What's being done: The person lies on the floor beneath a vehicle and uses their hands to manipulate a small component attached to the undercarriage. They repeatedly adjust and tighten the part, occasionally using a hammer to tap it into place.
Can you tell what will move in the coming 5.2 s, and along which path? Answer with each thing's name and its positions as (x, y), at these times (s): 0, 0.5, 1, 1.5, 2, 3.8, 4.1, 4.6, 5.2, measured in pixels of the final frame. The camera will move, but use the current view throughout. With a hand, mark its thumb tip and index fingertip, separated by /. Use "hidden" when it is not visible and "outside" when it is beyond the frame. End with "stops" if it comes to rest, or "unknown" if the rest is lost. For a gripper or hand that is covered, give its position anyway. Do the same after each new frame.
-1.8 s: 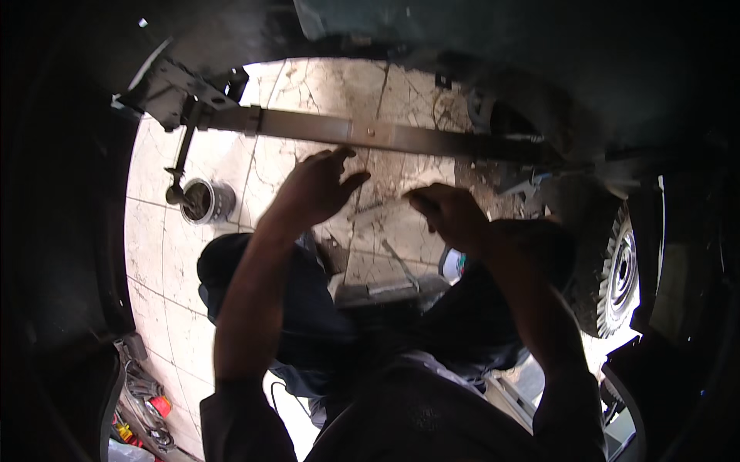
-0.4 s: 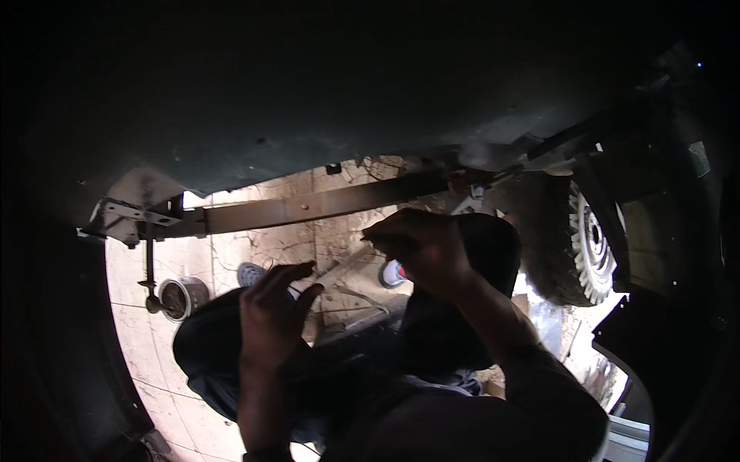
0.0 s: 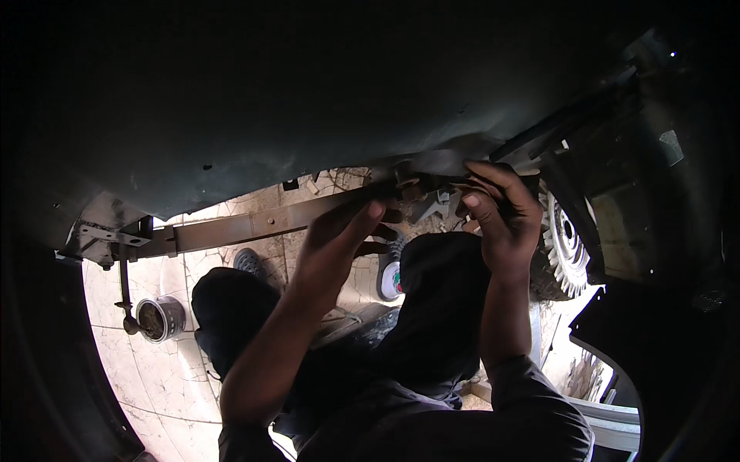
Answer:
small reddish-brown piece of sandpaper: (472, 187) (449, 196) (428, 194) (426, 195) (418, 193) (462, 203) (426, 226) (421, 231) (409, 236)
left hand: (378, 202)/(393, 203) (398, 193)/(418, 196) (401, 195)/(417, 199) (408, 195)/(418, 196) (402, 193)/(415, 195) (398, 222)/(408, 221) (415, 253)/(416, 240) (410, 249)/(402, 220) (401, 242)/(397, 236)
right hand: (463, 196)/(468, 177) (443, 206)/(447, 194) (429, 203)/(430, 188) (432, 203)/(433, 187) (426, 203)/(427, 187) (461, 211)/(457, 200) (433, 223)/(429, 208) (427, 222)/(422, 219) (420, 238)/(414, 225)

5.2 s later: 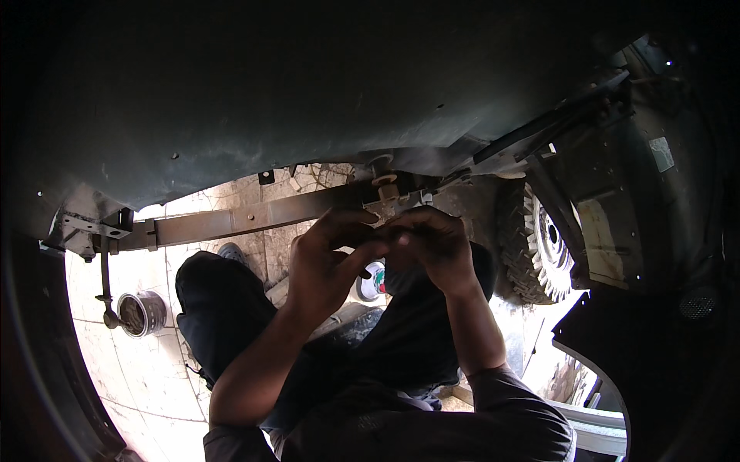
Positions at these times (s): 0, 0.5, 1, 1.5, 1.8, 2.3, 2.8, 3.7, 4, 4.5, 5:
small reddish-brown piece of sandpaper: (387, 234) (388, 232) (392, 230) (385, 236) (384, 243) (379, 248) (372, 263) (407, 182) (400, 183) stops
left hand: (379, 240)/(375, 233) (375, 240)/(375, 232) (381, 250)/(379, 235) (375, 246)/(373, 235) (371, 247)/(365, 230) (375, 260)/(370, 248) (372, 283)/(373, 271) (372, 186)/(397, 189) (374, 187)/(403, 187) (381, 192)/(404, 190) (381, 191)/(403, 191)
right hand: (399, 237)/(393, 223) (396, 234)/(394, 227) (398, 227)/(401, 212) (378, 258)/(384, 229) (377, 255)/(377, 235) (382, 262)/(373, 247) (393, 272)/(367, 269) (416, 193)/(416, 177) (408, 193)/(408, 177) stops

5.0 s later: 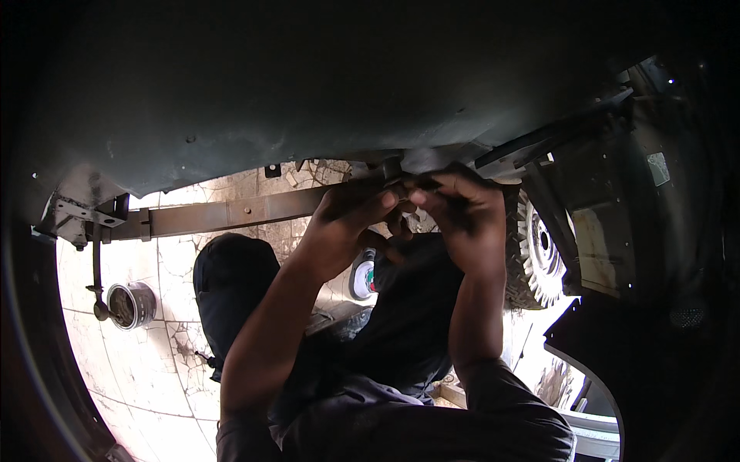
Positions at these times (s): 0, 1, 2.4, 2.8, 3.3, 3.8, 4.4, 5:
left hand: (393, 192)/(411, 193) (394, 195)/(409, 193) (385, 185)/(405, 199) (392, 185)/(409, 199) (391, 188)/(406, 199) (390, 185)/(403, 200) (391, 187)/(404, 189) (391, 188)/(397, 182)

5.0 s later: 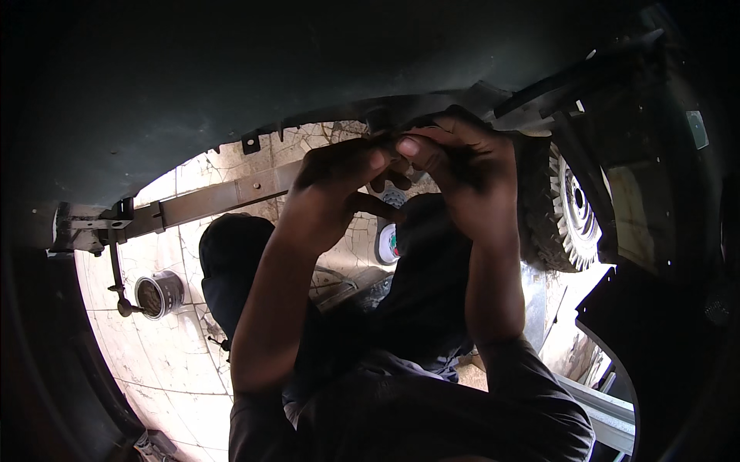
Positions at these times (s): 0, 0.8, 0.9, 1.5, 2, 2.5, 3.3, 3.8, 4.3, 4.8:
small reddish-brown piece of sandpaper: (414, 133) (413, 132) (419, 142) (419, 127) (422, 154) (416, 142) (420, 145) (419, 148) (416, 147) (412, 145)
left hand: (377, 148)/(394, 140) (374, 150)/(394, 152) (376, 149)/(396, 153) (377, 152)/(395, 152) (375, 151)/(392, 157) (379, 153)/(393, 155) (378, 152)/(390, 150) (374, 150)/(388, 155) stops

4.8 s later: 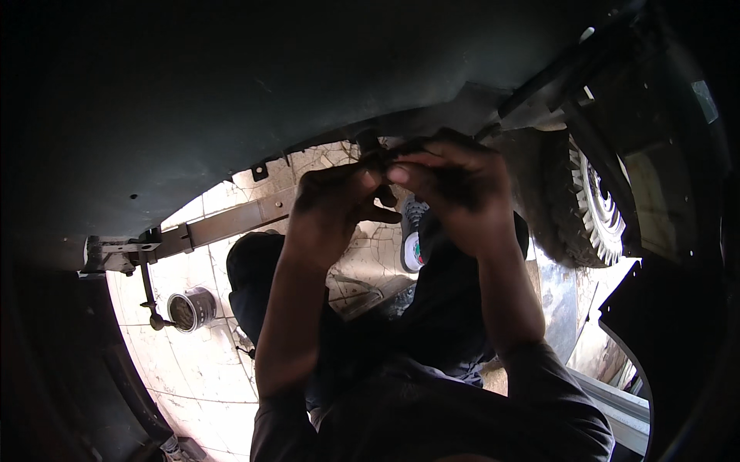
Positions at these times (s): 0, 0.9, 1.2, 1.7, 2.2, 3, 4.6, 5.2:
small reddish-brown piece of sandpaper: (412, 157) (405, 149) (404, 147) (403, 146) (404, 143) (408, 159) (464, 153) (423, 171)
left hand: (368, 163)/(389, 168) (367, 159)/(387, 168) (372, 157)/(393, 166) (371, 160)/(393, 171) (369, 159)/(390, 161) (362, 156)/(390, 163) (353, 179)/(365, 176) (386, 196)/(365, 156)
right hand: (395, 171)/(396, 155) (395, 172)/(394, 152) (396, 165)/(397, 151) (397, 166)/(395, 149) (400, 162)/(398, 151) (402, 171)/(400, 157) (447, 160)/(449, 140) (407, 185)/(406, 163)

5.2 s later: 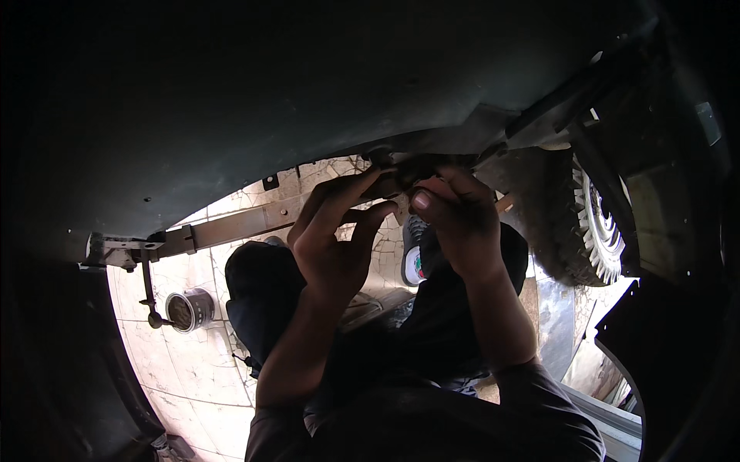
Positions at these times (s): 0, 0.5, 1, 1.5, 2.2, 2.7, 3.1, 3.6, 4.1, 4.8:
small reddish-brown piece of sandpaper: (428, 184) (428, 170) (420, 177) (404, 173) (466, 165) (443, 175) (427, 171) (410, 168) (414, 175) (418, 166)
left hand: (390, 207)/(372, 168) (395, 197)/(380, 175) (394, 196)/(380, 173) (395, 193)/(379, 171) (354, 173)/(391, 171) (373, 178)/(413, 180) (376, 171)/(416, 173) (380, 168)/(406, 180) (387, 172)/(410, 183) (384, 165)/(420, 168)
right hand: (411, 197)/(412, 175) (410, 183)/(413, 165) (415, 188)/(411, 169) (415, 185)/(416, 169) (455, 173)/(451, 166) (450, 177)/(436, 161) (428, 181)/(436, 159) (410, 177)/(414, 163) (410, 180)/(413, 170) (424, 178)/(428, 157)

